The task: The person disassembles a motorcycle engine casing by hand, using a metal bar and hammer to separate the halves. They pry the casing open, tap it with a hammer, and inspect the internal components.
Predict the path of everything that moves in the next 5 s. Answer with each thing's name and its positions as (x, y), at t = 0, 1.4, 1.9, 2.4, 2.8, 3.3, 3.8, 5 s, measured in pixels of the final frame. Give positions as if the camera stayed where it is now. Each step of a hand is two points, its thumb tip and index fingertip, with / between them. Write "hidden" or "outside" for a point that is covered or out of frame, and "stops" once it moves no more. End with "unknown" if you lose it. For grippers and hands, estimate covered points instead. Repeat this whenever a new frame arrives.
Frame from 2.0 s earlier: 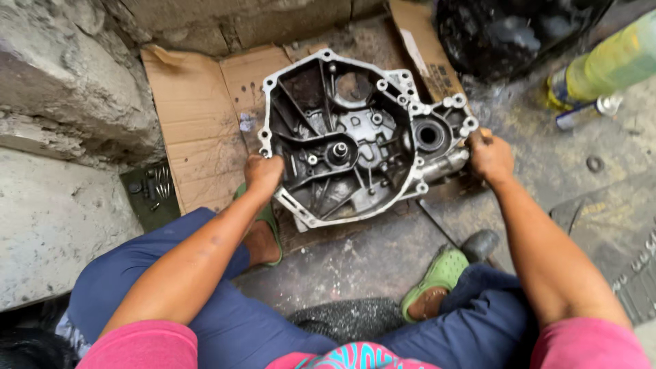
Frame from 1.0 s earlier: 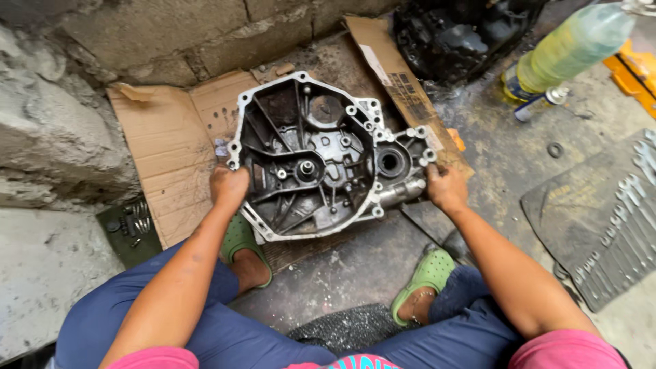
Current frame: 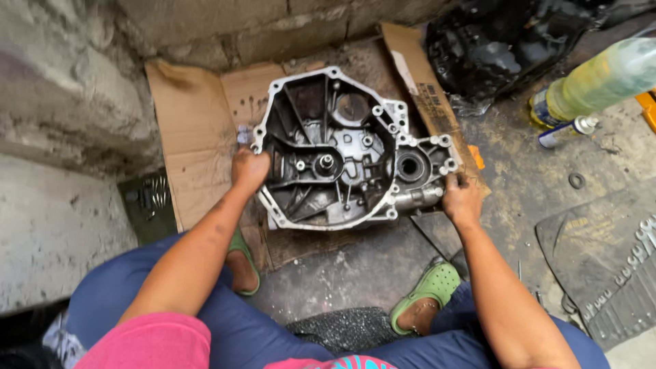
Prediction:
aluminium engine casing: (343, 152) (330, 160) (334, 151) (334, 145) (339, 158) (340, 149) (340, 155) (341, 144)
left hand: (265, 149)/(253, 149) (260, 152)/(248, 154) (279, 131)/(266, 137) (279, 130)/(267, 135) (275, 146)/(263, 147) (271, 131)/(254, 135) (266, 140)/(256, 150) (306, 131)/(292, 138)

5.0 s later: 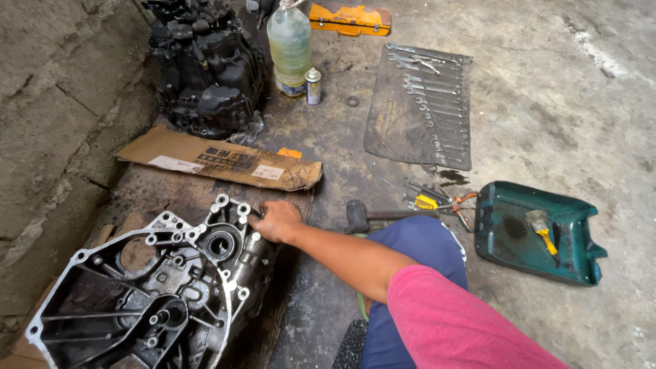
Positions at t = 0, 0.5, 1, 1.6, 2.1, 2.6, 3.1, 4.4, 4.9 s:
aluminium engine casing: (159, 292) (164, 299) (169, 295) (168, 300) (169, 301) (162, 304) (163, 306) (154, 318) (126, 331)
left hand: (123, 316)/(122, 332) outside outside outside outside outside outside outside outside
right hand: (248, 219)/(262, 209) (254, 217)/(263, 207) (254, 215)/(264, 207) (251, 214)/(260, 208) (247, 213)/(254, 207) (249, 222)/(255, 216) (249, 221)/(257, 220) (217, 218)/(230, 211) (183, 227)/(200, 213)

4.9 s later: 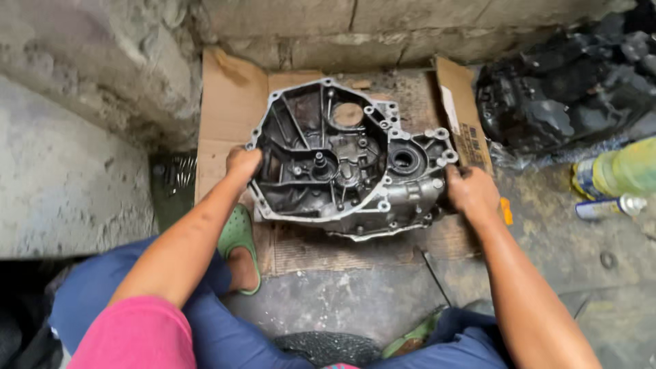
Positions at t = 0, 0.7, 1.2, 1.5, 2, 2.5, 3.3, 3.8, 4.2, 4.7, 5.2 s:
aluminium engine casing: (343, 159) (341, 151) (346, 152) (334, 163) (335, 160) (316, 160) (329, 163) (322, 160) (326, 159) (351, 157) (352, 171)
left hand: (260, 153)/(255, 155) (258, 147)/(257, 155) (263, 141)/(259, 149) (251, 164)/(247, 167) (248, 159)/(247, 161) (236, 164)/(237, 170) (247, 168)/(245, 177) (246, 171)/(248, 181) (247, 172)/(247, 181) (272, 163)/(267, 166) (269, 178)/(261, 179)
right hand: (450, 165)/(462, 170) (443, 129)/(454, 138) (451, 148)/(458, 150) (444, 158)/(454, 158) (436, 153)/(446, 155) (410, 118)/(423, 115) (426, 126)/(436, 123) (413, 115)/(423, 114) (414, 115)/(424, 113) (464, 139)/(463, 144) (466, 157)/(467, 151)

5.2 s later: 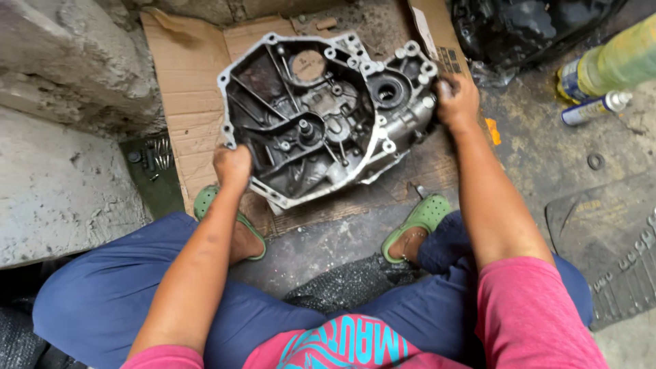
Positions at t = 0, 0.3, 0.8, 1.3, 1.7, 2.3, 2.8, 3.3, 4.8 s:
aluminium engine casing: (323, 118) (336, 122) (343, 124) (341, 128) (343, 132) (331, 134) (329, 131) (317, 130) (294, 132)
flat metal pry bar: (421, 193) (421, 193) (421, 193) (421, 193) (421, 193) (421, 193) (421, 193) (421, 193) (443, 197)
left hand: (239, 142)/(232, 145) (257, 149)/(251, 154) (264, 144)/(254, 149) (271, 68)/(242, 72) (273, 72)/(247, 55) (257, 82)/(243, 79) (246, 82)/(235, 89) (239, 93)/(226, 94) (218, 128)/(194, 108)
right hand: (438, 78)/(439, 72) (449, 95)/(450, 91) (461, 99)/(463, 92) (461, 104)/(461, 100) (461, 112)/(458, 113) (452, 111)/(452, 113) (447, 101)/(452, 98) (546, 123)/(572, 109) (450, 195)/(447, 200)

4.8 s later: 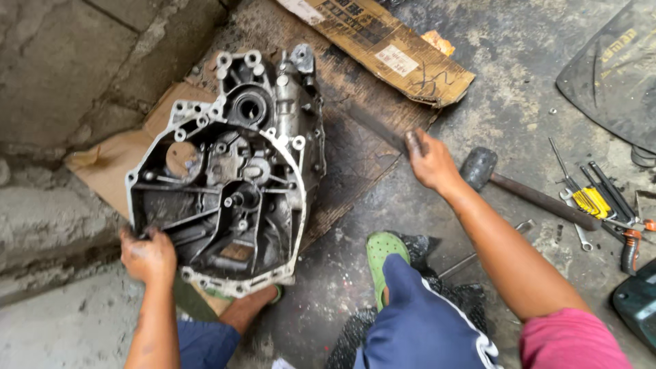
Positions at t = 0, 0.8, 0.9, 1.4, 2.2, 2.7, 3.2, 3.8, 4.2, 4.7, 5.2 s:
flat metal pry bar: (415, 149) (400, 168) (397, 167) (377, 171) (418, 216) (394, 214) (446, 194) (422, 181) (409, 182) (408, 194) (418, 208)
left hand: (154, 229)/(126, 227) (160, 223)/(136, 221) (161, 223)/(138, 220) (156, 225)/(135, 221) (153, 222)/(128, 219) (147, 224)/(121, 219) (148, 227)/(130, 223) (146, 232)/(128, 226) (143, 222)/(124, 218) (146, 216)/(124, 212) (192, 214)/(179, 205)
right hand: (408, 149)/(414, 152) (397, 167)/(408, 170) (391, 165)/(402, 169) (373, 167)/(383, 171) (416, 220)/(427, 216) (390, 214)/(397, 216) (417, 199)/(429, 186) (393, 194)/(409, 186) (386, 188)/(405, 176) (383, 195)/(400, 189) (380, 208)/(402, 201)

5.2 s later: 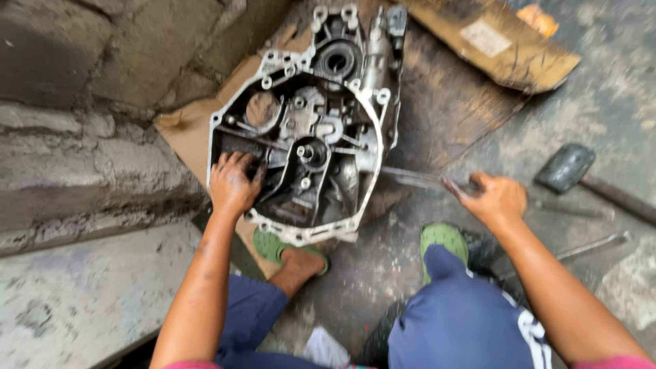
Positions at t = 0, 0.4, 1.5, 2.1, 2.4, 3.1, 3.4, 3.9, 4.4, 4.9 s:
flat metal pry bar: (490, 192) (505, 190) (474, 184) (474, 185) (478, 186) (483, 179) (486, 171) (480, 202) (465, 206) (466, 198)
left hand: (264, 169)/(253, 160) (265, 174)/(251, 162) (284, 192)/(265, 160) (319, 245)/(289, 228) (336, 241)/(290, 239) (344, 244)/(309, 215) (343, 247)/(306, 237) (340, 247)/(311, 227) (336, 246)/(296, 240) (345, 234)/(302, 232)
right hand: (447, 187)/(472, 183) (453, 188)/(480, 185) (434, 184)/(455, 180) (434, 184)/(456, 183) (435, 186)/(458, 184) (432, 187)/(456, 181) (428, 186)/(455, 178) (438, 200)/(462, 195) (433, 201)/(456, 199) (439, 198)/(454, 187)

